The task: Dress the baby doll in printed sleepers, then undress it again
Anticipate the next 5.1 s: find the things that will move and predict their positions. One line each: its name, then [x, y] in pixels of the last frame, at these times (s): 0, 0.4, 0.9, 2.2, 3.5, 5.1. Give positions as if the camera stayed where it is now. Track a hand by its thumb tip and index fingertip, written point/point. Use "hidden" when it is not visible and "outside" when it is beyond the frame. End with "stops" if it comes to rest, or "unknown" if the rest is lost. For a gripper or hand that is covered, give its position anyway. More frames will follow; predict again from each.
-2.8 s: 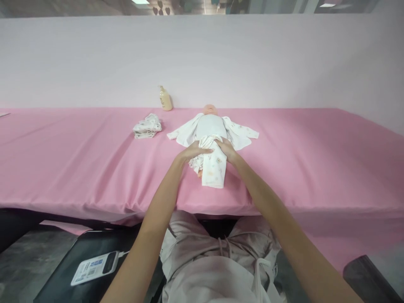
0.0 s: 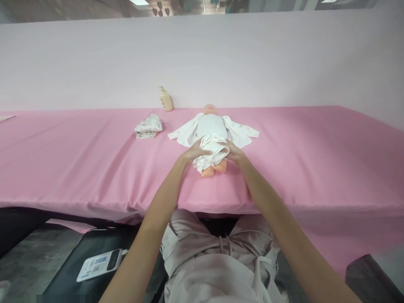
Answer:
left hand: [213, 152]/[213, 138] [213, 152]/[213, 138] [213, 154]/[214, 139] [211, 149]/[212, 137] [217, 157]/[220, 150] [216, 153]/[216, 144]
right hand: [215, 143]/[214, 142] [216, 142]/[216, 142] [217, 145]/[217, 144] [218, 141]/[223, 143] [221, 141]/[224, 130] [223, 141]/[224, 135]

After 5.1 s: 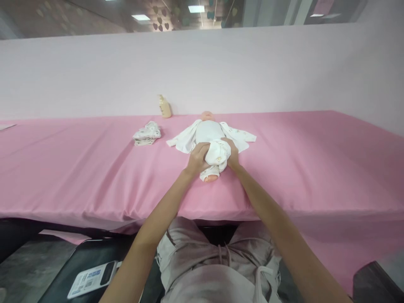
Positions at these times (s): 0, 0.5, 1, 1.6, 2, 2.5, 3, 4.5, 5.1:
left hand: [214, 159]/[214, 150] [214, 156]/[217, 154] [209, 158]/[212, 157] [222, 163]/[217, 161] [225, 169]/[227, 165] [213, 152]/[213, 153] [207, 157]/[211, 150] [198, 148]/[195, 152] [200, 142]/[198, 145]

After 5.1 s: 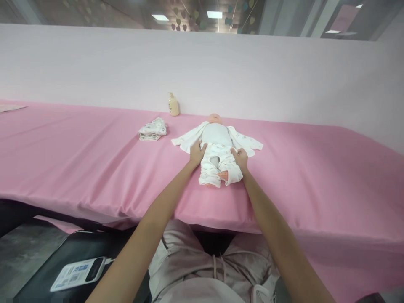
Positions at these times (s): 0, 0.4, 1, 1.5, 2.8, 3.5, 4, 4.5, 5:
left hand: [206, 145]/[203, 148] [204, 140]/[208, 142] [208, 143]/[208, 145] [207, 140]/[201, 147] [205, 134]/[200, 139] [205, 134]/[203, 142] [205, 131]/[203, 139] [203, 136]/[202, 139] [205, 128]/[205, 132]
right hand: [232, 149]/[236, 155] [234, 145]/[232, 152] [232, 145]/[233, 150] [230, 144]/[233, 152] [228, 137]/[233, 142] [225, 136]/[223, 139] [230, 134]/[230, 137] [229, 137]/[233, 140] [226, 131]/[231, 135]

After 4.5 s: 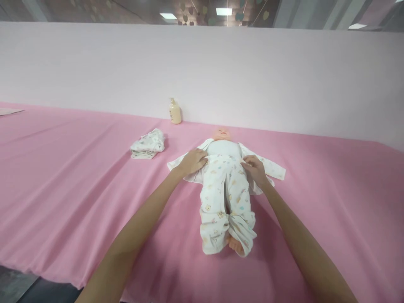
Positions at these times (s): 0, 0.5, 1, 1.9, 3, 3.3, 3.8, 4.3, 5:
white printed baby pants: [225, 200] [227, 197] [224, 199] [230, 211] stops
left hand: [208, 159]/[207, 163] [211, 147]/[210, 151] [208, 151]/[211, 148] [227, 140]/[226, 144] [222, 141]/[221, 138] [224, 142]/[226, 143] [225, 143]/[227, 139] [221, 142]/[223, 138] [224, 142]/[224, 140]
right hand: [242, 164]/[247, 168] [238, 151]/[243, 157] unknown

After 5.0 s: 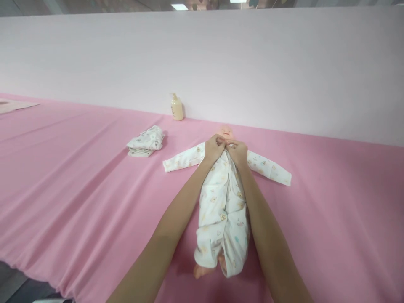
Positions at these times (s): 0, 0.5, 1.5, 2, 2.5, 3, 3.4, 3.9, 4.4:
left hand: [224, 142]/[224, 140] [222, 147]/[224, 143] [223, 153]/[226, 147] [222, 154]/[227, 147] [223, 154]/[228, 145] [223, 158]/[226, 152] [226, 165]/[229, 164] [226, 165]/[227, 159] [228, 166]/[224, 162]
right hand: [227, 144]/[224, 144] [231, 142]/[232, 144] [233, 157]/[228, 158] [227, 155]/[228, 155] [227, 156]/[227, 156] [229, 157]/[236, 158] [234, 167]/[232, 166] [233, 163]/[225, 152] [224, 166]/[223, 155]

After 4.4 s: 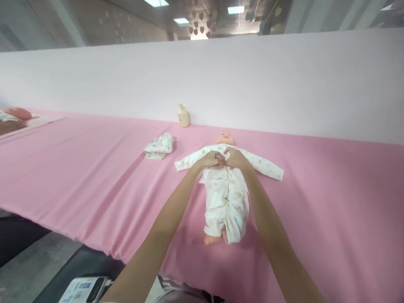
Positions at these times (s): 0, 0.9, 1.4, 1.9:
right hand: [225, 165]/[224, 155] [227, 168]/[225, 168] stops

